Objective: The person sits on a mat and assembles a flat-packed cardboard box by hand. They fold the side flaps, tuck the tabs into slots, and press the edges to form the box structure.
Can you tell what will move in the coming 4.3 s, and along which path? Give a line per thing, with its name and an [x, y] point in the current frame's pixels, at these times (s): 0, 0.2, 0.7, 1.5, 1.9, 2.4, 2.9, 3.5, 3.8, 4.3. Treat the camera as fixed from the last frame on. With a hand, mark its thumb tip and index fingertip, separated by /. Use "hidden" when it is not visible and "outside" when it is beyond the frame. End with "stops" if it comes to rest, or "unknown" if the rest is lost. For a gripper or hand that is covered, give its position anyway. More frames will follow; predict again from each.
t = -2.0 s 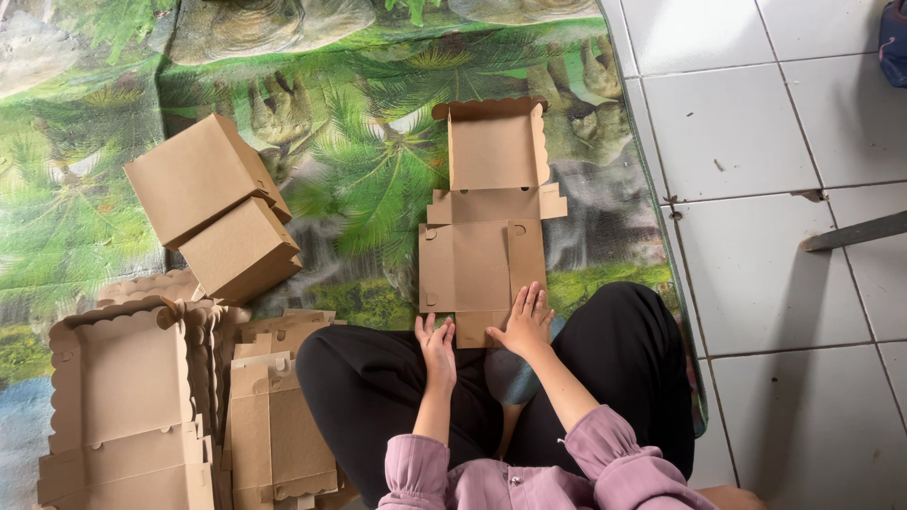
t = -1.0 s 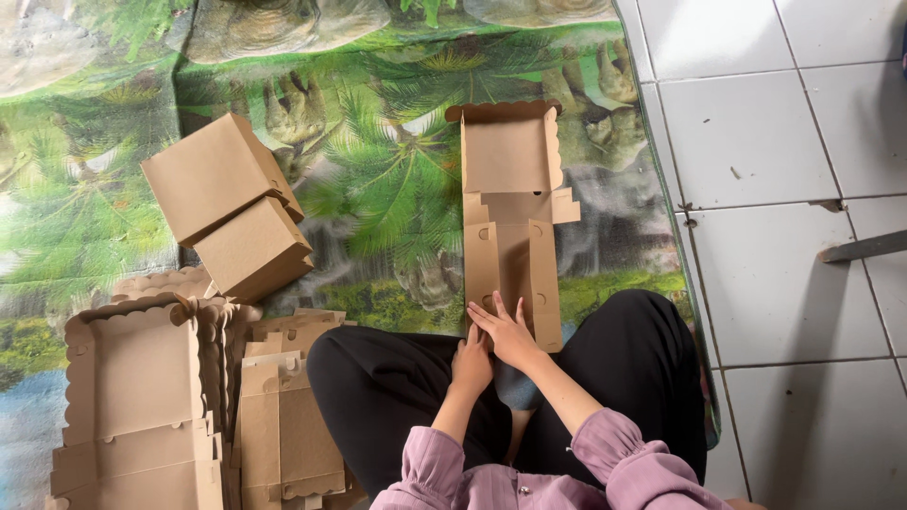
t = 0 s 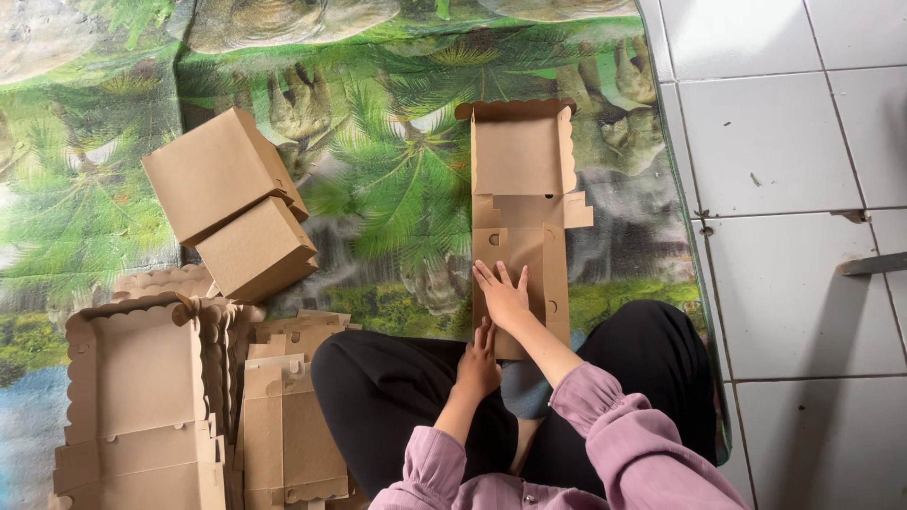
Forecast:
right hand: [499, 303]/[476, 268] [497, 289]/[475, 259] [495, 268]/[475, 240] [497, 287]/[476, 257] [500, 322]/[477, 293] [519, 346]/[481, 318] [500, 328]/[473, 299] [498, 289]/[474, 257] [494, 274]/[471, 238] [499, 315]/[479, 273]

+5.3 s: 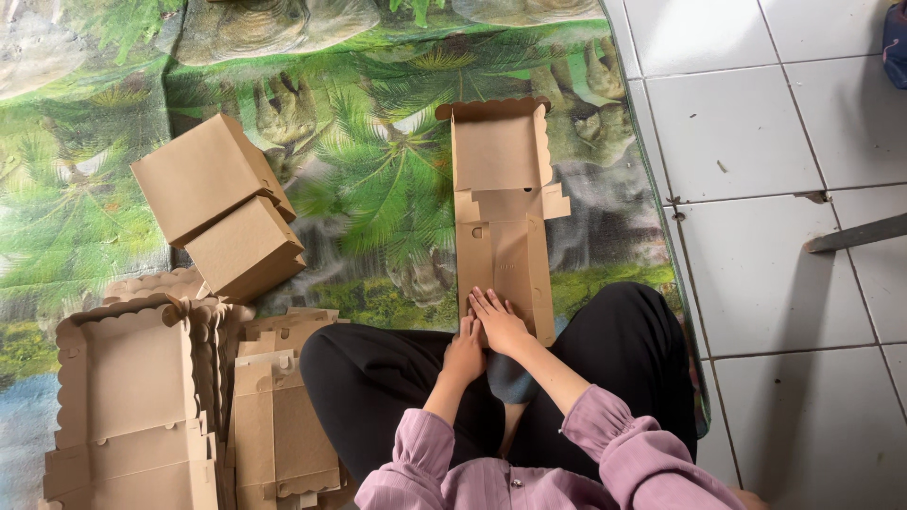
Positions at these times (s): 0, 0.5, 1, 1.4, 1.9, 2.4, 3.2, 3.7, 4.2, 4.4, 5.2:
right hand: [502, 335]/[472, 296] [502, 330]/[475, 309] [562, 279]/[568, 259] [550, 264]/[560, 223] [551, 263]/[533, 226] [541, 252]/[532, 213] [532, 234]/[536, 196] [535, 235]/[536, 195] [541, 242]/[535, 208] [541, 233]/[535, 198] [499, 214]/[477, 191]

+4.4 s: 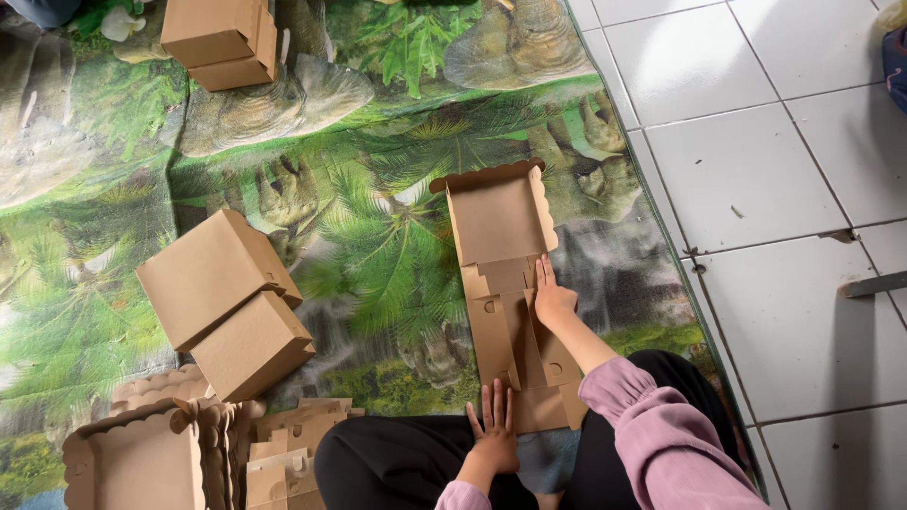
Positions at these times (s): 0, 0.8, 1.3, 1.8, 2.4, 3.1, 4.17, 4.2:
right hand: [554, 299]/[544, 261] [510, 291]/[484, 270] [500, 325]/[477, 291] [491, 305]/[470, 278] [485, 302]/[467, 277] [484, 313]/[463, 281] [486, 331]/[465, 298] [487, 333]/[466, 300]

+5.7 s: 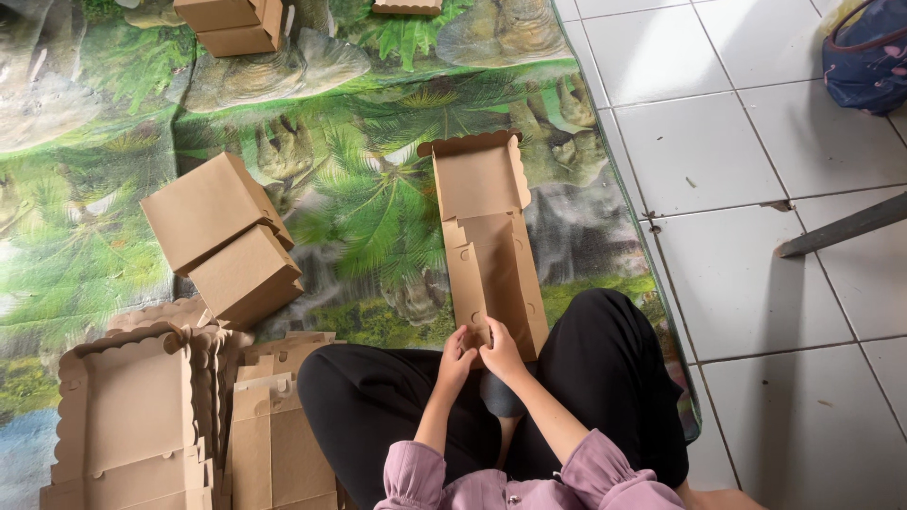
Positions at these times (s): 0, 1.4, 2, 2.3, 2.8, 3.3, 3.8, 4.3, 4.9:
unfolded brown cardboard box with scalloped lid: [488, 244] [484, 246] [479, 248] [479, 246] [473, 248] [469, 251] stops
left hand: [475, 351]/[465, 325] [430, 331]/[437, 326] [458, 332]/[460, 337] [465, 336]/[462, 339] [458, 338]/[455, 342] [454, 341]/[452, 343] [459, 341]/[455, 343] [459, 343]/[456, 345] [466, 345]/[462, 345]
right hand: [485, 348]/[484, 315] [464, 357]/[467, 356] [467, 335]/[470, 337] [471, 333]/[470, 333] [468, 328]/[468, 330] [466, 335]/[467, 338] [466, 336]/[468, 339] [465, 334]/[465, 337] [465, 335]/[462, 330]

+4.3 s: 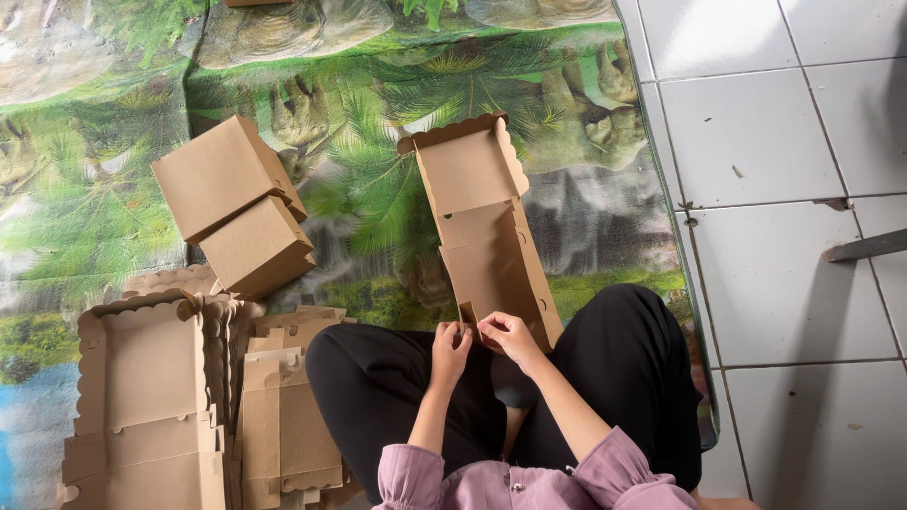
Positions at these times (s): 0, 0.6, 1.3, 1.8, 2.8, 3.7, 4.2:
unfolded brown cardboard box with scalloped lid: [483, 238] [482, 238] [475, 225] [478, 224] [476, 221] [460, 233] [456, 233]
left hand: [470, 330]/[466, 332] [477, 333]/[473, 332] [452, 318]/[450, 316] [468, 331]/[454, 303] [453, 321]/[441, 296] [491, 360]/[489, 359] [485, 359]/[484, 359]
right hand: [476, 324]/[476, 327] [476, 325]/[474, 319] [456, 312]/[450, 305] [457, 310]/[457, 306] [536, 287]/[541, 288] [515, 306]/[514, 315] [518, 295]/[518, 295]

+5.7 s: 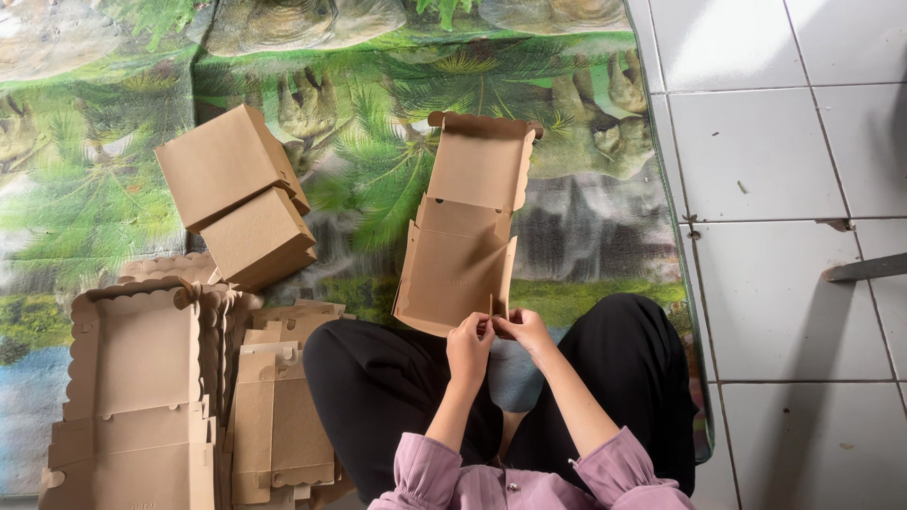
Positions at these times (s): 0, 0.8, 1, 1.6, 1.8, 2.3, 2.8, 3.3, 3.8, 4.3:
left hand: [488, 323]/[488, 322] [498, 325]/[498, 325] [497, 326]/[497, 324] [497, 330]/[496, 330] [498, 330]/[497, 331] [501, 330]/[500, 331] [495, 327]/[498, 324] [498, 327]/[498, 322] [412, 296]/[401, 295] [420, 311]/[415, 293]
right hand: [491, 318]/[498, 317] [491, 319]/[499, 319] [492, 321]/[499, 319] [503, 326]/[508, 324] [504, 326]/[507, 326] [504, 324]/[505, 326] [494, 318]/[509, 325] [503, 325]/[512, 331] [510, 333]/[514, 342] [517, 334]/[518, 347]

